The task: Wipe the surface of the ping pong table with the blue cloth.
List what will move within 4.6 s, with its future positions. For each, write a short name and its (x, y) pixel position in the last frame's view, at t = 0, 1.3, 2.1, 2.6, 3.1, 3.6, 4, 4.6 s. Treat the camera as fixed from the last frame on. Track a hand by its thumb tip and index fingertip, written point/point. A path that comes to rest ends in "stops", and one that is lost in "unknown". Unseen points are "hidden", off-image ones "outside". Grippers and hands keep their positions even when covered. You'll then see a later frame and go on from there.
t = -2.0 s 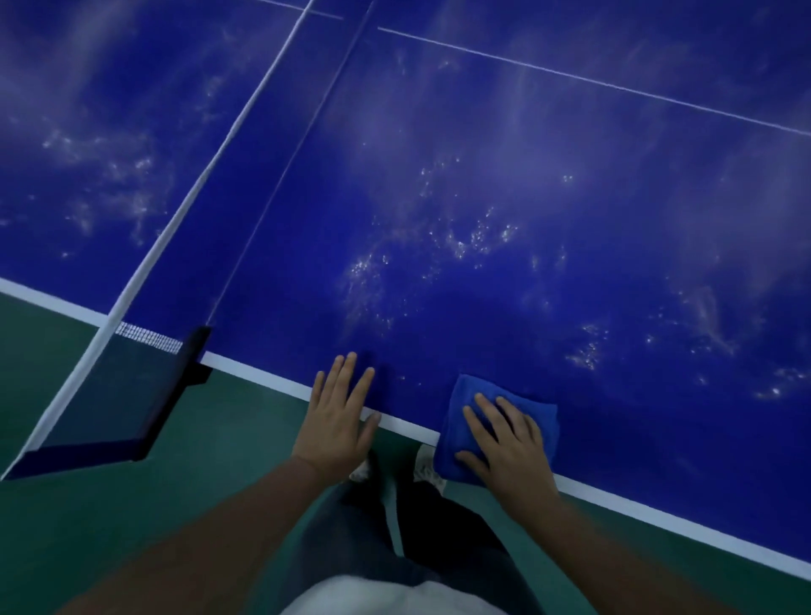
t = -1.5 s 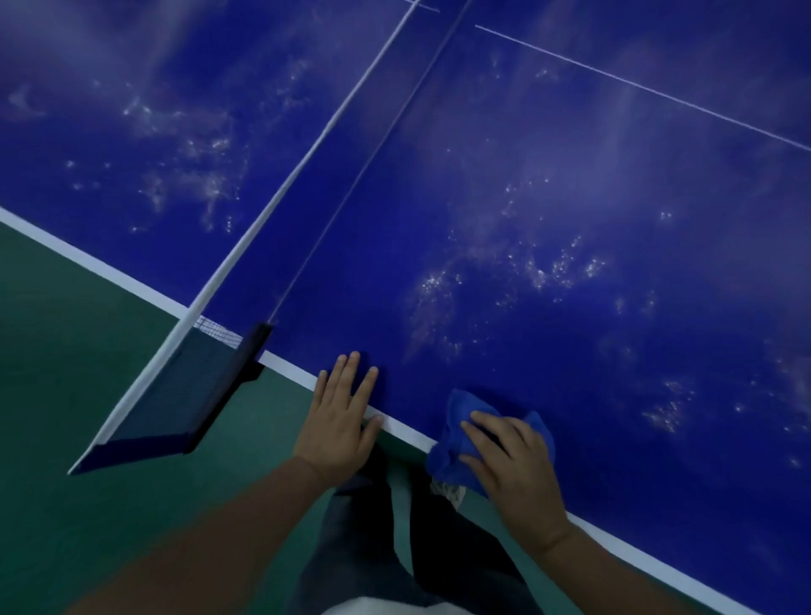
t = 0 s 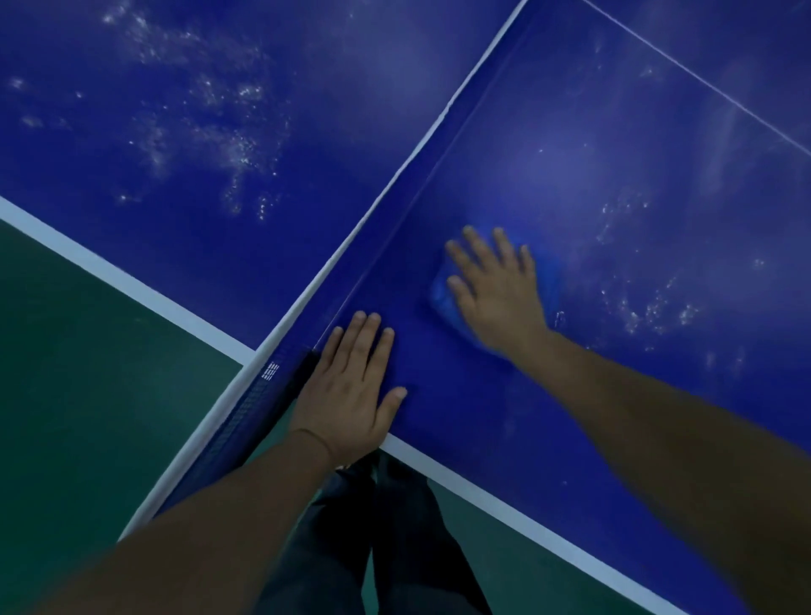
blue cloth: (494, 292) (483, 248) (574, 170) (562, 146) (541, 154) (576, 76) (577, 43) (654, 102)
left hand: (399, 382)/(380, 327) (432, 321)/(410, 278) (485, 229)/(479, 185) (484, 234)/(479, 191) (487, 235)/(479, 195) (530, 145)/(522, 106) stops
right hand: (455, 278)/(457, 248) (439, 259)/(429, 227) (543, 159)/(542, 137) (529, 128)/(526, 110) (501, 151)/(493, 130) (547, 52)/(543, 39) (550, 18)/(546, 13) (631, 67)/(652, 62)

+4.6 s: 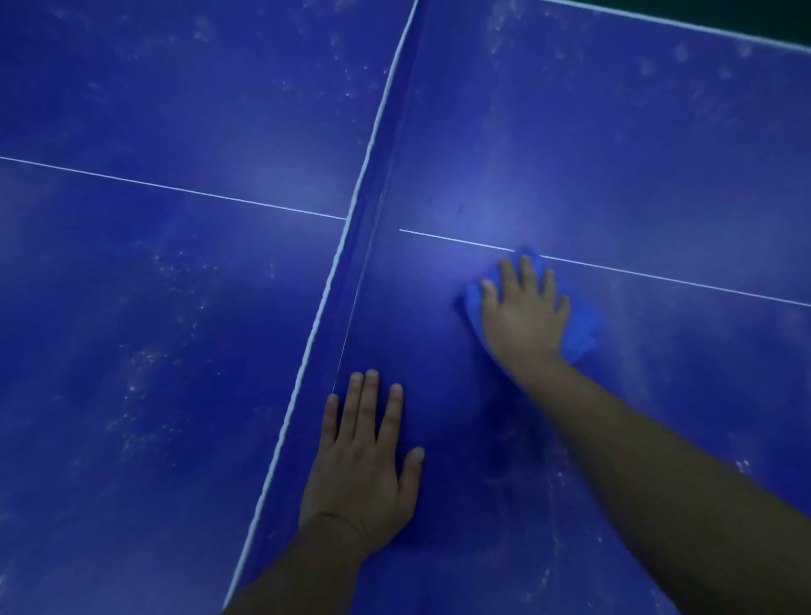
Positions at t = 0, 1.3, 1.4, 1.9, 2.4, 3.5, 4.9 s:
blue cloth: (530, 311) (539, 335) (528, 413) (522, 433) (642, 338) (551, 312) outside
left hand: (414, 445)/(389, 391) (418, 443)/(391, 386) (417, 442)/(390, 386) (413, 440)/(388, 385) (412, 439)/(386, 387) (412, 442)/(388, 384) outside/(325, 562)
right hand: (487, 286)/(507, 264) (503, 321)/(501, 299) (492, 415)/(475, 387) (496, 464)/(467, 433) (612, 298)/(620, 300) (503, 304)/(505, 275) outside

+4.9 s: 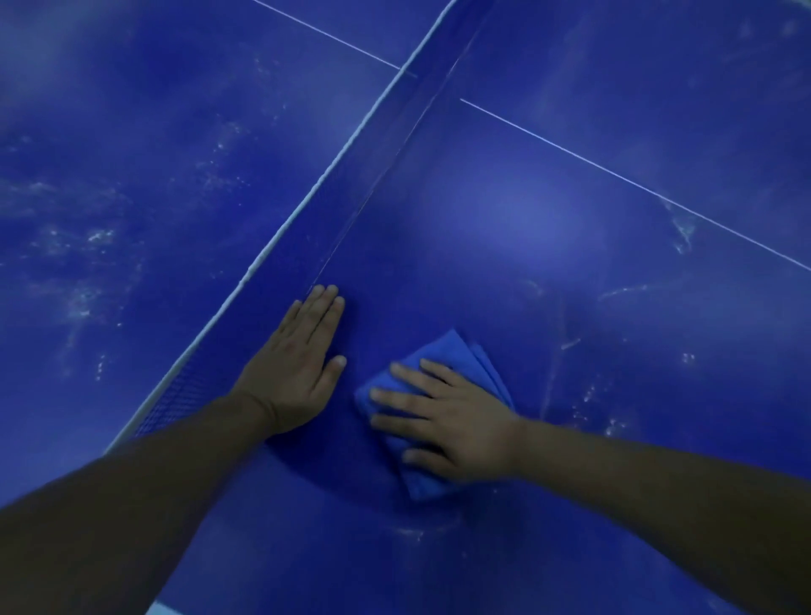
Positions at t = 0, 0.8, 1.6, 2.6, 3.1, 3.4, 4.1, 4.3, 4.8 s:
blue cloth: (435, 412) (565, 303) (391, 433) (369, 586) outside outside (540, 553) (455, 552) (454, 496)
left hand: (340, 353)/(332, 300) (303, 455)/(295, 395) (293, 461)/(291, 394) (293, 535)/(300, 462) (302, 546)/(311, 469) (303, 546)/(311, 469) (311, 549)/(317, 465) (312, 544)/(318, 467) (352, 482)/(344, 422)
right hand: (402, 451)/(376, 415) (528, 262)/(552, 251) (339, 441)/(335, 392) (305, 570)/(327, 506) (415, 596)/(434, 551) outside/(588, 580) (506, 501)/(528, 461) (399, 524)/(409, 475) (398, 473)/(406, 427)

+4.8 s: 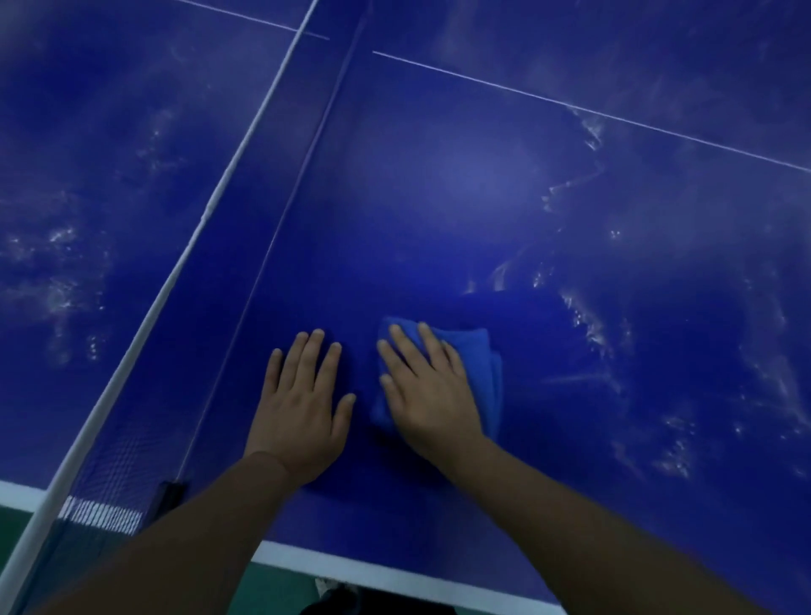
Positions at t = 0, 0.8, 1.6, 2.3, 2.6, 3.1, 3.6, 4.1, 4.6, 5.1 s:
blue cloth: (437, 383) (547, 251) (473, 328) (583, 337) (570, 274) (509, 325) (518, 263) (524, 236) (550, 197) (492, 143)
left hand: (347, 393)/(329, 350) (373, 350)/(352, 306) (393, 296)/(382, 257) (396, 297)/(384, 255) (396, 296)/(384, 257) (395, 297)/(383, 257) (401, 268)/(388, 242) (439, 182)/(423, 156) (443, 176)/(429, 144) (443, 179)/(430, 148)
right hand: (384, 373)/(385, 340) (524, 215)/(536, 202) (446, 302)/(449, 291) (563, 300)/(570, 303) (595, 249)/(611, 208) (450, 355)/(456, 328) (482, 268)/(480, 245) (490, 222)/(490, 203) (526, 169)/(536, 161) (466, 121)/(470, 114)

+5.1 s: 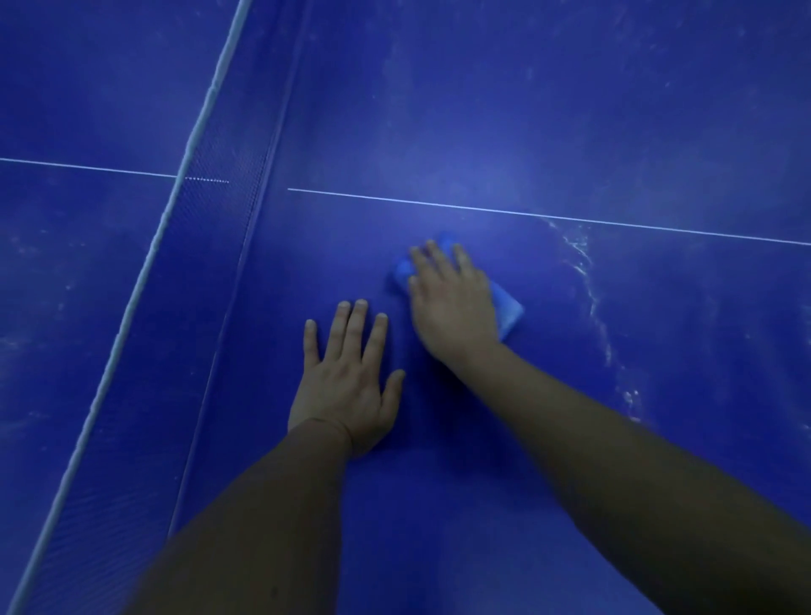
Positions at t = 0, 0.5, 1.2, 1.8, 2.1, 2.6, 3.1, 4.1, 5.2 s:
blue cloth: (456, 293) (566, 302) (511, 283) (544, 271) (608, 271) (455, 400) (477, 363) (699, 305) (694, 305)
left hand: (400, 368)/(377, 314) (408, 370)/(391, 311) (470, 353)/(447, 298) (471, 352)/(446, 299) (469, 354)/(445, 295) (334, 437)/(294, 392) (357, 445)/(319, 396) (488, 402)/(465, 352) (490, 402)/(465, 348)
right hand: (418, 277)/(423, 252) (544, 266)/(549, 257) (473, 260)/(475, 240) (519, 246)/(516, 236) (580, 241)/(583, 236) (414, 430)/(393, 405) (438, 360)/(433, 330) (683, 283)/(681, 275) (652, 285)/(657, 262)

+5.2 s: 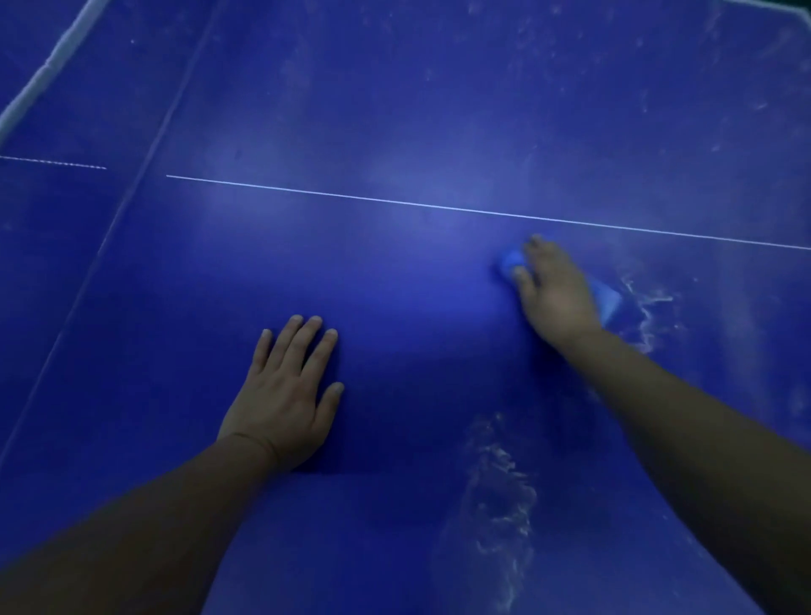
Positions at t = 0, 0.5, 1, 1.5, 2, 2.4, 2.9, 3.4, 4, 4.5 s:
blue cloth: (559, 289) (504, 340) (402, 558) (324, 555) (333, 372) outside outside outside outside outside
left hand: (338, 380)/(327, 329) (290, 476)/(279, 414) (269, 545)/(252, 474) (239, 564)/(242, 491) outside outside outside outside outside outside
right hand: (516, 269)/(530, 249) (456, 340)/(457, 315) outside/(347, 585) (267, 596)/(264, 552) (268, 362)/(300, 330) outside outside outside outside outside

